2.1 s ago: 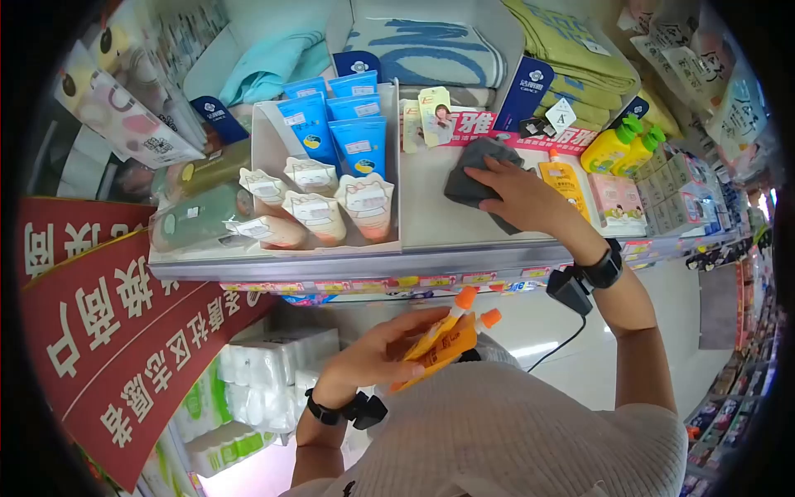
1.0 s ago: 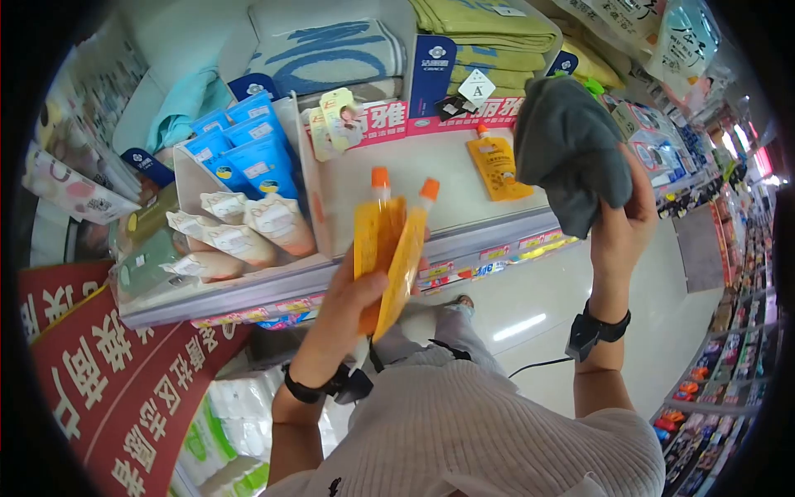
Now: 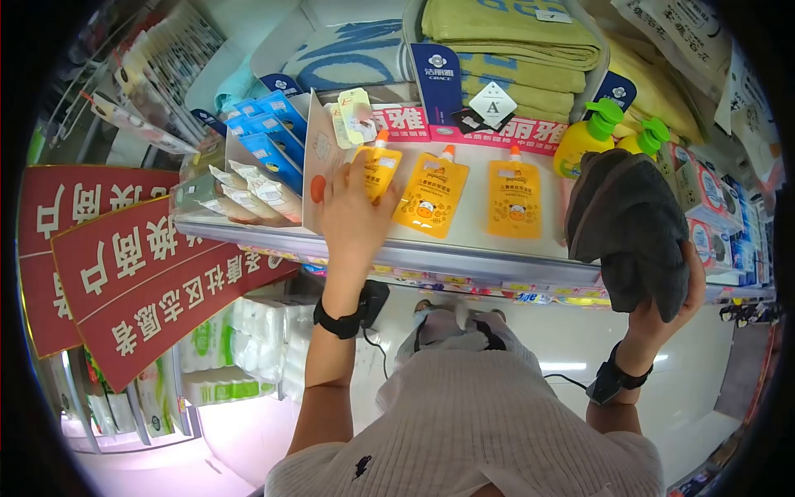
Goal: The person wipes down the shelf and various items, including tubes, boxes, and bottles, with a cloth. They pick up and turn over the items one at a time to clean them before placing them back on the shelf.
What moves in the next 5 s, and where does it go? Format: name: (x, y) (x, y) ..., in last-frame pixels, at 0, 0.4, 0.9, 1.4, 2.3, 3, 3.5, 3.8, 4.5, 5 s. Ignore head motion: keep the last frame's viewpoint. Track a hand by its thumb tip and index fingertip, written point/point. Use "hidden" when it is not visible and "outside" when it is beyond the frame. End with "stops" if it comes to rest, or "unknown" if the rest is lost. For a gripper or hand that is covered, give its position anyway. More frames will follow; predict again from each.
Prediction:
dark gray cleaning cloth: (627, 227) (606, 226) (642, 210) (650, 234) (463, 235) (501, 211) (633, 184) (663, 226) (640, 226) (537, 212)
orange spouted pouch: (514, 198) (514, 198) (514, 198) (521, 195) (377, 174) (413, 170) (446, 167) (511, 200) (517, 196) (517, 196)
left hand: (394, 185)/(367, 150) (379, 200)/(352, 167) (448, 215)/(436, 182) (534, 209)/(500, 157) (370, 172)/(374, 141) (417, 169)/(429, 161) (450, 166)/(456, 151) (519, 198)/(502, 151) (466, 225)/(462, 181) (399, 214)/(388, 174)
right hand: (663, 271)/(684, 232) (645, 269)/(670, 233) (671, 247)/(697, 217) (676, 265)/(695, 232) (488, 293)/(462, 255) (536, 243)/(501, 213) (637, 226)/(662, 177) (666, 260)/(695, 227) (649, 262)/(672, 228) (562, 242)/(555, 191)

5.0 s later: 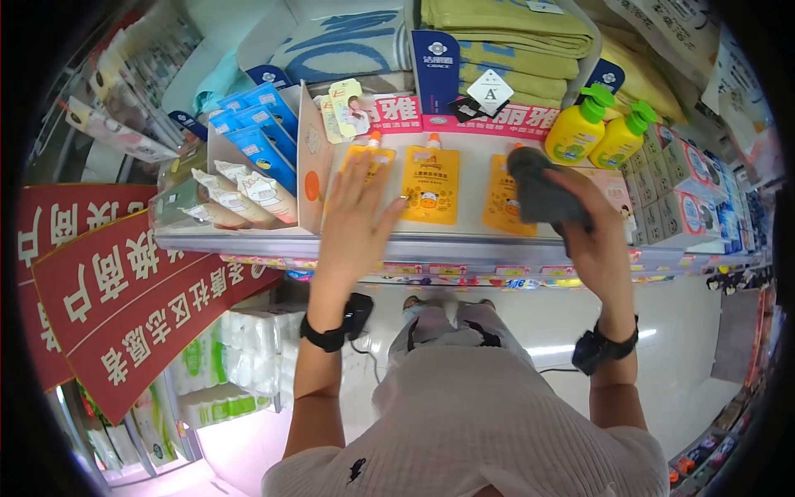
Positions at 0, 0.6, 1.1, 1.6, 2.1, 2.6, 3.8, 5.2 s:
dark gray cleaning cloth: (547, 193) (517, 186) (565, 277) (637, 295) (649, 287) (622, 291) (692, 281) (715, 297)
small pink children's cream box: (579, 196) (579, 196) (579, 196) (589, 202) (591, 201) (579, 220) (592, 248) (604, 199)
left hand: (402, 205)/(387, 165) (408, 211)/(396, 170) (576, 236)/(578, 190) (591, 237)/(596, 175) (593, 232)/(604, 168) (558, 256)/(579, 239) (574, 291)/(596, 194) (633, 251)/(648, 200)
right hand: (571, 220)/(563, 171) (542, 231)/(520, 195) (576, 310)/(567, 295) (644, 315)/(649, 305) (654, 308)/(664, 295) (619, 336)/(626, 332) (687, 307)/(701, 290) (706, 315)/(724, 304)

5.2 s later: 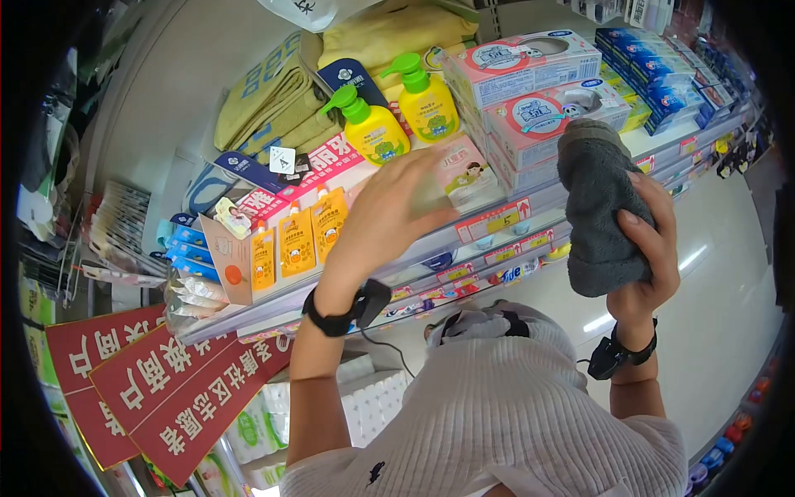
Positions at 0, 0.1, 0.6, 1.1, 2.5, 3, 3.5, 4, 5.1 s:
dark gray cleaning cloth: (602, 209) (602, 214) (599, 236) (423, 272) (507, 233) (515, 233) (525, 233) (473, 258) (477, 258)
small pink children's cream box: (463, 170) (463, 169) (457, 170) (460, 191) (355, 225) stops
yellow bottle with green pump: (374, 132) (374, 132) (374, 132) (374, 132) (371, 133) (375, 137) (361, 182) (350, 259) (429, 302)
left hand: (453, 217)/(438, 154) (465, 205)/(449, 144) (462, 200)/(448, 140) (354, 241)/(434, 204) (365, 148)/(331, 121) (382, 144)/(349, 124) (385, 211)/(361, 174) (347, 292)/(310, 230) (445, 313)/(430, 265)
right hand: (613, 243)/(618, 211) (614, 247)/(620, 216) (615, 269)/(618, 240) (479, 309)/(445, 296) (538, 260)/(514, 237) unknown

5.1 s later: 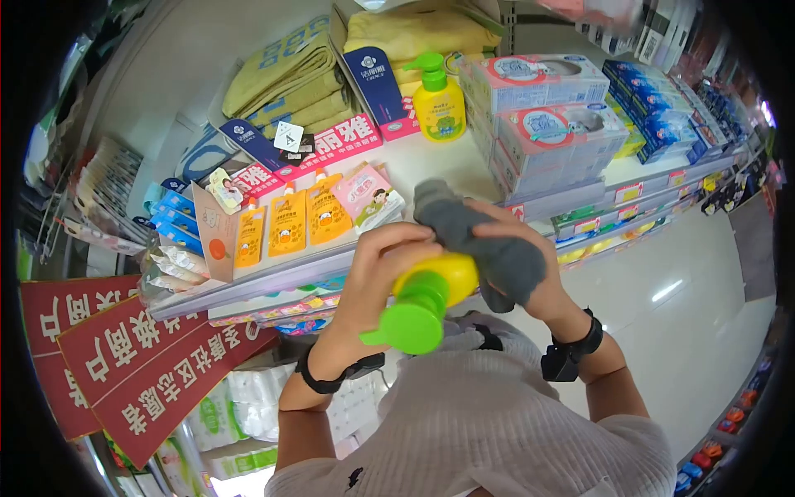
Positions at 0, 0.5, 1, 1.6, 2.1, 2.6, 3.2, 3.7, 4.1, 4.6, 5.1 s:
dark gray cleaning cloth: (484, 246) (582, 237) (598, 248) (577, 243) (596, 266) (561, 203) (524, 228) (511, 259) (522, 268) (544, 275) (544, 274)
yellow bottle with green pump: (432, 286) (374, 130) (391, 124) stops
yellow bottle with green pump: (439, 107) (439, 107) (439, 107) (439, 107) (440, 115) (451, 160) (442, 247) (456, 294) (429, 126) (436, 106) (440, 105)
left hand: (447, 298)/(441, 246) (388, 146)/(368, 117) (400, 127)/(382, 107) (418, 106)/(412, 77) (449, 98)/(448, 61) (426, 146)/(406, 92) (400, 275)/(379, 188) (441, 283)/(446, 217) (397, 95)/(396, 47) (437, 88)/(451, 65) (441, 82)/(459, 60)
right hand: (490, 285)/(478, 228) (608, 255)/(602, 210) (621, 264)/(620, 220) (597, 256)/(595, 216) (606, 280)/(609, 244) (536, 244)/(555, 184) (510, 251)/(478, 188) (508, 271)/(458, 244) (551, 250)/(515, 236) (575, 264)/(539, 245) (577, 266)/(535, 242)

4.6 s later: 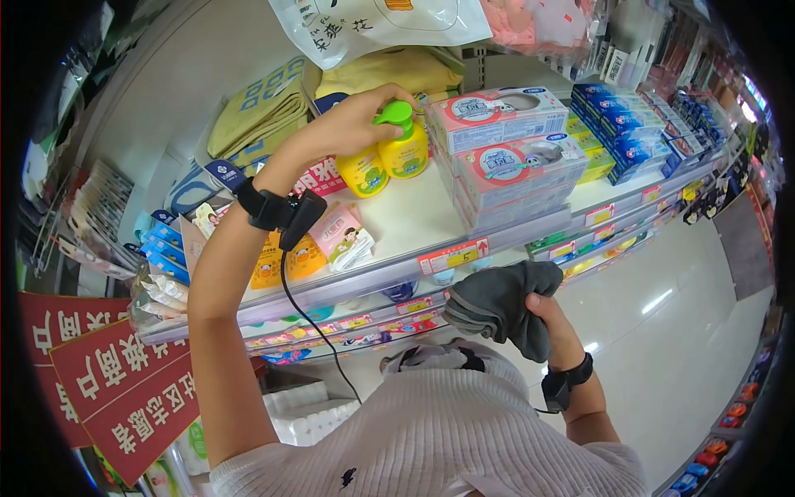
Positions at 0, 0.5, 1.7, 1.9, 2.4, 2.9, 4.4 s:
dark gray cleaning cloth: (503, 304) (502, 304) (485, 311) (480, 309) (458, 310) (498, 311) (478, 295)
small pink children's cream box: hidden hidden hidden hidden hidden (348, 232) (386, 225)
small pink children's cream box: (340, 235) (340, 235) (340, 235) (340, 235) (366, 228) (428, 211) (428, 211)
left hand: (399, 132)/(413, 108) (404, 125)/(420, 103) (347, 178)/(321, 168) (335, 222)/(307, 199) (371, 265)/(354, 195) (371, 255)/(363, 196) (341, 190)/(333, 185)
right hand: (530, 293)/(499, 275) (532, 295)/(495, 274) (513, 300)/(482, 280) (509, 298)/(477, 277) (481, 299)/(454, 281) (527, 299)/(497, 282) (482, 305)/(471, 265)

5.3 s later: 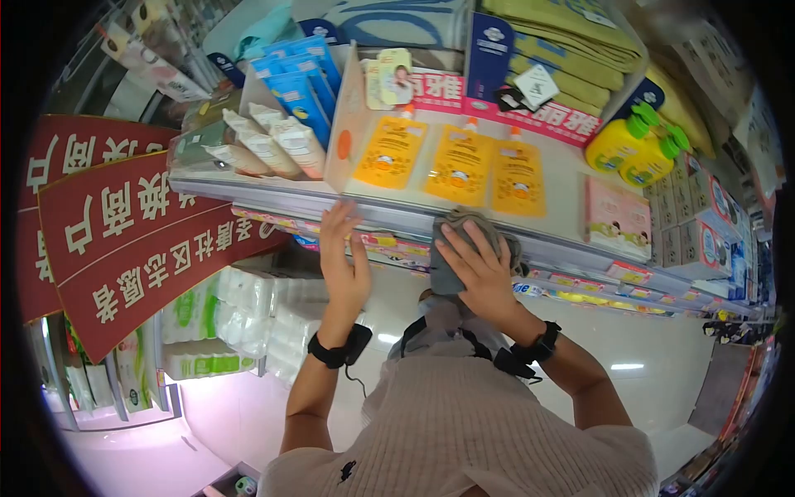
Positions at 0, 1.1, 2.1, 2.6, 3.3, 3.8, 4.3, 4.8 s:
dark gray cleaning cloth: (470, 251) (530, 263) (658, 323) (648, 310) (655, 303) (630, 298) (658, 300) (650, 310)
small pink children's cream box: (605, 214) (605, 214) (605, 214) (610, 214) (609, 232) (607, 250) (600, 263) (592, 198)
left hand: (357, 235)/(362, 217) (472, 255)/(480, 243) (620, 256)/(620, 194) (614, 245)/(619, 184) (611, 291)/(630, 263) (612, 272)/(611, 237) (604, 257)/(602, 222) (602, 179)/(591, 144)
right hand: (466, 282)/(444, 244) (518, 291)/(503, 270) (645, 336)/(663, 317) (636, 319)/(652, 298) (645, 323)/(654, 316) (613, 322)/(628, 302) (635, 329)/(663, 289) (637, 320)/(648, 296)

